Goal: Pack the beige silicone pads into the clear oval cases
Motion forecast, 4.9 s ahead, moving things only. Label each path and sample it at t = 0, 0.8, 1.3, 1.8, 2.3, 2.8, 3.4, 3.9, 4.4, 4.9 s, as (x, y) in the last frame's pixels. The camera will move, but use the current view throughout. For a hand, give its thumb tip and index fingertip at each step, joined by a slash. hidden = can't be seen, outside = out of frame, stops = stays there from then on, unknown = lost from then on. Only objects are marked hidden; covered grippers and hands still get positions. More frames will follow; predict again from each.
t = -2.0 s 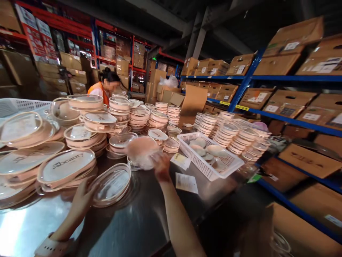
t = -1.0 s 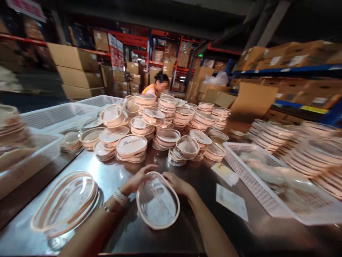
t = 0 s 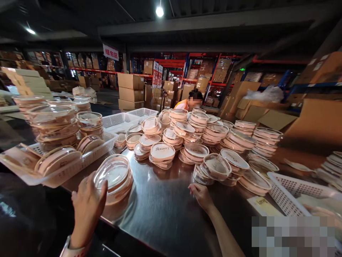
clear oval case: (112, 173) (115, 150) stops
clear oval case with lettering: (162, 152) (164, 153) (181, 168) (186, 170) (185, 172) (183, 173) (183, 174) (179, 175) (180, 176) (175, 177)
left hand: (108, 184)/(101, 175) (155, 156)/(152, 155) (170, 162)/(166, 161) (184, 186)/(185, 173) (181, 187)/(187, 177) (179, 190)/(186, 179) (182, 185)/(186, 181) (182, 185)/(184, 180) (182, 185)/(185, 180) (179, 181)/(179, 179)
right hand: (190, 183)/(189, 191) (189, 185)/(189, 193) (187, 184)/(188, 174) unknown

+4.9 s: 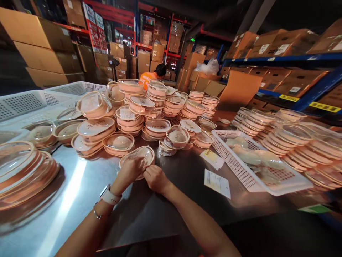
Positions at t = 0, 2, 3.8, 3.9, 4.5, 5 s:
clear oval case with lettering: (138, 161) (146, 155) (133, 153) (146, 155) stops
beige silicone pad: hidden hidden (148, 161) (146, 156) (153, 176) (157, 171)
beige silicone pad: hidden hidden (156, 169) (154, 163) (158, 183) (161, 177)
left hand: (145, 163)/(145, 159) (130, 151)/(134, 156) (146, 163)/(148, 156) (141, 168)/(150, 160) (151, 175)/(157, 158) (155, 168)/(157, 159)
right hand: (144, 174)/(143, 178) (161, 151)/(159, 151) (162, 178)/(157, 183) (158, 174)/(152, 176) (160, 158)/(158, 155) (167, 152)/(167, 152)

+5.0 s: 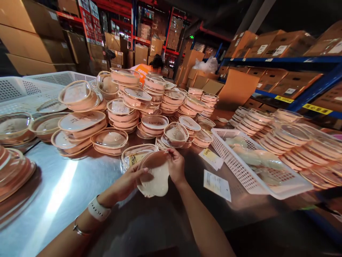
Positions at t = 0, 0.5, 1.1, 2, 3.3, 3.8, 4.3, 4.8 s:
beige silicone pad: (152, 173) (139, 154) (131, 147) (91, 155) (127, 169) (146, 198) (141, 202) (147, 212)
beige silicone pad: (158, 180) (178, 172) (159, 197) (188, 172) (159, 206) (160, 199) (165, 200) (169, 203)
left hand: (150, 170)/(153, 159) (143, 161)/(142, 160) (136, 152)/(137, 153) (117, 166)/(104, 185) (145, 169)/(141, 165) (137, 185)/(142, 185) (145, 184)/(146, 186) (148, 180)/(150, 185)
right hand: (164, 151)/(164, 151) (167, 153)/(162, 155) (147, 170)/(143, 169) (181, 147)/(177, 158) (150, 171)/(153, 177) (151, 176)/(150, 182) (155, 168)/(156, 178) (154, 168)/(151, 179)

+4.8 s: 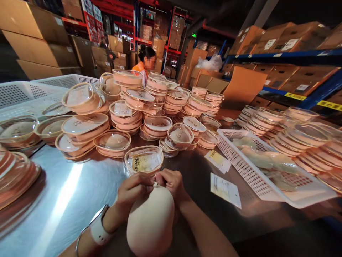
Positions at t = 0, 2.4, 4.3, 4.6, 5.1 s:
beige silicone pad: (151, 223) (156, 213) (144, 160) stops
beige silicone pad: (174, 212) (173, 225) (141, 221) (142, 216) (142, 217)
left hand: (152, 187)/(154, 192) (136, 193)/(148, 187) (140, 159)/(149, 171) (130, 158)/(153, 169) (122, 160)/(154, 167)
right hand: (157, 173)/(155, 184) (158, 191)/(153, 190) (170, 153)/(165, 171) (159, 164)/(157, 165) (195, 155)/(203, 149)

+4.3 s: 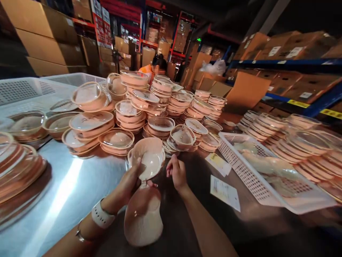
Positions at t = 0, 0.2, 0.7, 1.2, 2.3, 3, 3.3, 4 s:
beige silicone pad: (147, 158) (148, 158) (149, 159) (149, 158) (144, 156) (139, 154) (136, 152) (165, 151)
beige silicone pad: (143, 216) (144, 211) (144, 213) (143, 213) (143, 217) (140, 215) (151, 151) (156, 157)
white and yellow paper card: (219, 164) (219, 164) (219, 164) (211, 163) (153, 162) hidden hidden hidden
left hand: (144, 157)/(151, 170) (134, 156)/(155, 168) (126, 157)/(156, 165) (128, 157)/(153, 163) (148, 169)/(154, 169) unknown
right hand: (173, 153)/(166, 170) (161, 163)/(159, 165) (196, 157)/(204, 151) (196, 162)/(198, 157) (163, 171)/(155, 166) (149, 186)/(145, 193) (158, 169)/(169, 148) (167, 164)/(160, 152)

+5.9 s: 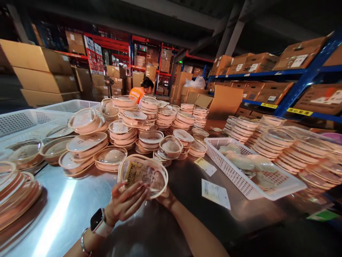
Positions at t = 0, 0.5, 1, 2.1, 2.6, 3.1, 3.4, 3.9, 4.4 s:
clear oval case with lettering: (143, 176) (123, 161) (141, 166) hidden hidden hidden hidden hidden hidden
beige silicone pad: hidden (147, 189) (147, 189) (148, 187) (145, 188) (139, 183) (137, 178) (139, 182) (137, 174)
beige silicone pad: hidden (155, 184) (155, 184) (155, 184) (155, 184) (155, 184) (155, 184) (155, 184) (143, 172)
white and yellow paper card: (139, 174) (160, 160) hidden (138, 169) (138, 169) (158, 156) (157, 165) (207, 167) (206, 167)
left hand: (136, 197)/(149, 193) (122, 176)/(129, 171) (135, 182)/(144, 177) (142, 195)/(150, 181) (136, 191)/(149, 179) (132, 178)/(138, 169) (127, 175)/(127, 171) (134, 176)/(129, 174) (139, 177)/(131, 162)

